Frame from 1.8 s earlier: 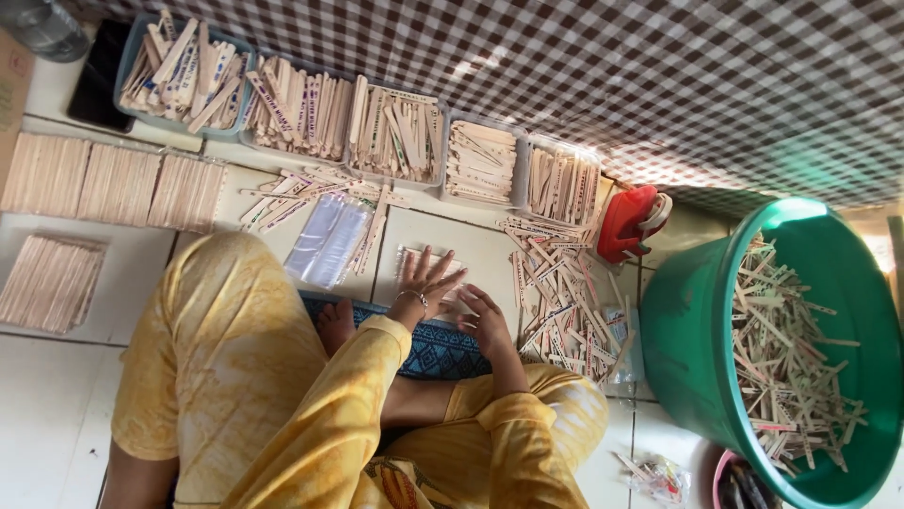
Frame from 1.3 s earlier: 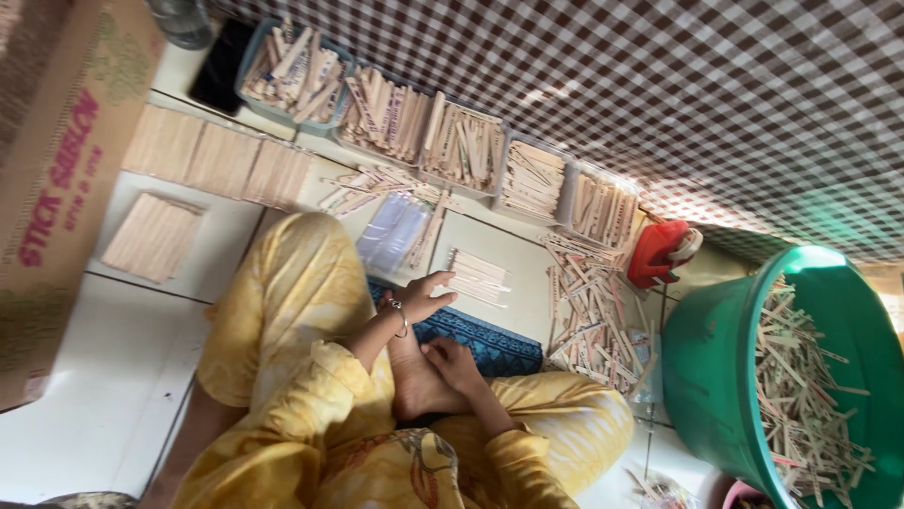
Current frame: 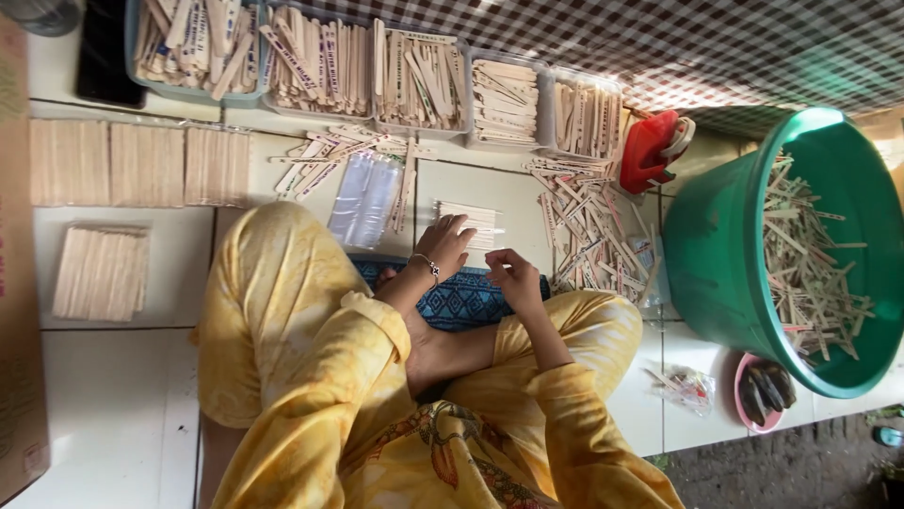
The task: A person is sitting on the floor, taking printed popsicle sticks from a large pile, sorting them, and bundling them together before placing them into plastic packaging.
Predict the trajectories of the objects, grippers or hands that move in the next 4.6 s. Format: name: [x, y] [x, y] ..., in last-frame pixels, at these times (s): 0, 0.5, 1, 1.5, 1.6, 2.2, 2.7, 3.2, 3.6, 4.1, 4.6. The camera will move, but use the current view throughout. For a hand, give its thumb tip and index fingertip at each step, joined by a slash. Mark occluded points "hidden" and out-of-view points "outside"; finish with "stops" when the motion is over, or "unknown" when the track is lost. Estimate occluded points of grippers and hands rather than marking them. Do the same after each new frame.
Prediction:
clear plastic packet of popsicle sticks: [466, 226] [475, 230] [456, 213] [454, 218] [449, 215] [457, 219] [450, 222] stops
small bunch of printed popsicle sticks: hidden hidden hidden hidden [501, 123] [509, 122] [459, 180] stops
printed popsicle stick: hidden hidden hidden hidden hidden hidden hidden hidden hidden [487, 184] [508, 212]
left hand: [465, 252]/[472, 233] [462, 251]/[475, 219] [448, 227]/[458, 212] [446, 231]/[460, 215] [444, 226]/[456, 212] [451, 245]/[464, 214] [443, 249]/[464, 219] [444, 252]/[461, 221] [444, 251]/[461, 221] [445, 250]/[460, 221] [452, 247]/[453, 207]
right hand: [491, 258]/[487, 258] [466, 158]/[460, 156] [516, 120]/[514, 100] [506, 135]/[508, 121] [501, 130]/[504, 119] [521, 124]/[520, 120] [478, 183]/[478, 179] [491, 197]/[491, 191] [497, 193]/[493, 189] [511, 188]/[506, 184] [540, 219]/[533, 215]

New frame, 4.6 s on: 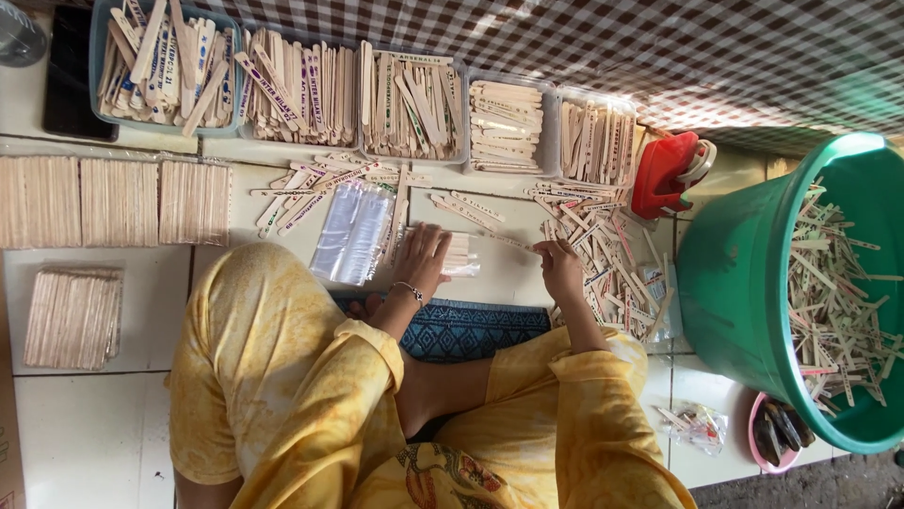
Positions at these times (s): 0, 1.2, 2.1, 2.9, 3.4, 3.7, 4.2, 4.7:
printed popsicle stick: [510, 242] [463, 258] hidden hidden hidden hidden hidden hidden
printed popsicle stick: hidden hidden [465, 203] [488, 223] [473, 264] [460, 252] [450, 249] hidden
left hand: [449, 278]/[451, 236] [452, 273]/[448, 229] [456, 285]/[445, 229] [453, 282]/[445, 231] [453, 290]/[453, 232] stops
right hand: [544, 250]/[537, 246] [468, 266]/[478, 248] [479, 217]/[478, 209] [499, 235]/[498, 231] [480, 271]/[481, 262] [477, 255]/[483, 253] [476, 256]/[475, 247] [477, 257]/[487, 244]

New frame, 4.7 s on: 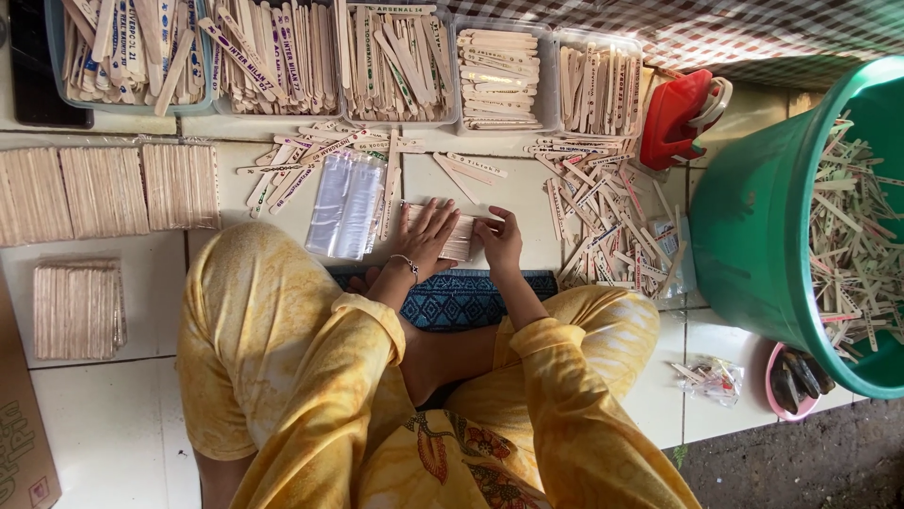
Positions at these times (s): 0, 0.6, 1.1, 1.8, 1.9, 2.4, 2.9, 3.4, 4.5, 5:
printed popsicle stick: hidden hidden hidden [546, 211] [547, 211] [555, 212] [537, 213] [519, 227] [475, 242] [470, 244]
left hand: [456, 265]/[458, 211] [459, 231]/[462, 225] [454, 240]/[457, 207] [452, 236]/[460, 205] [452, 236]/[459, 205] [450, 235]/[454, 202] [451, 234]/[455, 202] [448, 233]/[453, 201] [455, 242]/[453, 205] [455, 244]/[453, 208]
right hand: [479, 223]/[489, 209] [486, 236]/[496, 214] [480, 229]/[489, 207] [544, 225]/[556, 213] [545, 224]/[552, 216] [555, 212]/[559, 205] [537, 221]/[541, 222] [528, 238]/[528, 232] [484, 245]/[481, 250] [479, 245]/[477, 250]

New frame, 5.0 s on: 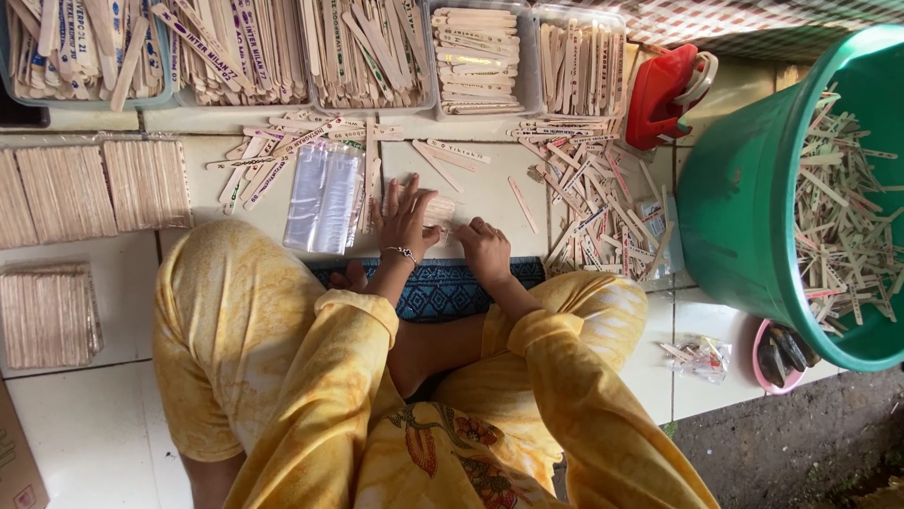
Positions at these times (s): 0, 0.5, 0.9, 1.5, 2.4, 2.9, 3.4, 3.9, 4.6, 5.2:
clear plastic packet of popsicle sticks: [425, 216] [422, 219] [424, 220] [427, 247] [412, 261] [408, 250] [403, 238] [406, 241] [411, 252] [410, 255]
printed popsicle stick: [452, 230] [481, 233] [451, 220] hidden hidden hidden hidden hidden hidden hidden
left hand: [437, 231]/[433, 194] [432, 221]/[434, 193] [431, 221]/[434, 191] [426, 245]/[421, 237] [415, 247]/[405, 248] [411, 236]/[398, 232] [386, 218]/[378, 217] [391, 225]/[390, 217] [401, 236]/[406, 225] [399, 232]/[402, 225]
right hand: [462, 231]/[459, 237] [501, 236]/[498, 229] [458, 231]/[455, 212] [453, 247]/[447, 243] [426, 265]/[431, 264] [422, 246]/[427, 248] [427, 227]/[438, 220] [432, 236]/[434, 226] [431, 248]/[430, 236] [430, 248]/[429, 243]

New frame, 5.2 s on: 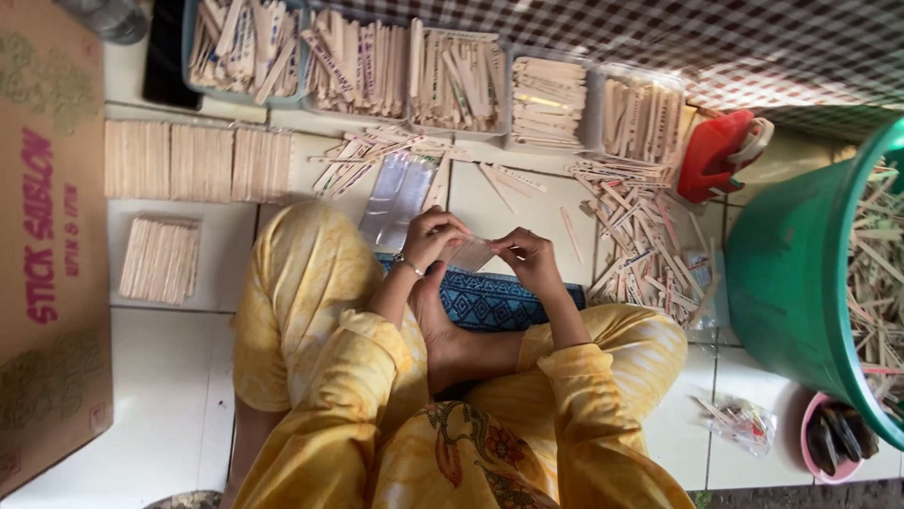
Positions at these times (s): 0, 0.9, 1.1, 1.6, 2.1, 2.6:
clear plastic packet of popsicle sticks: [470, 253] [467, 254] [467, 255] [473, 242] [474, 234] [470, 232]
right hand: [489, 249]/[489, 244] [492, 250]/[486, 255] [491, 251]/[484, 255] [488, 249]/[491, 239] [736, 197]/[729, 194] [743, 161]/[742, 169]

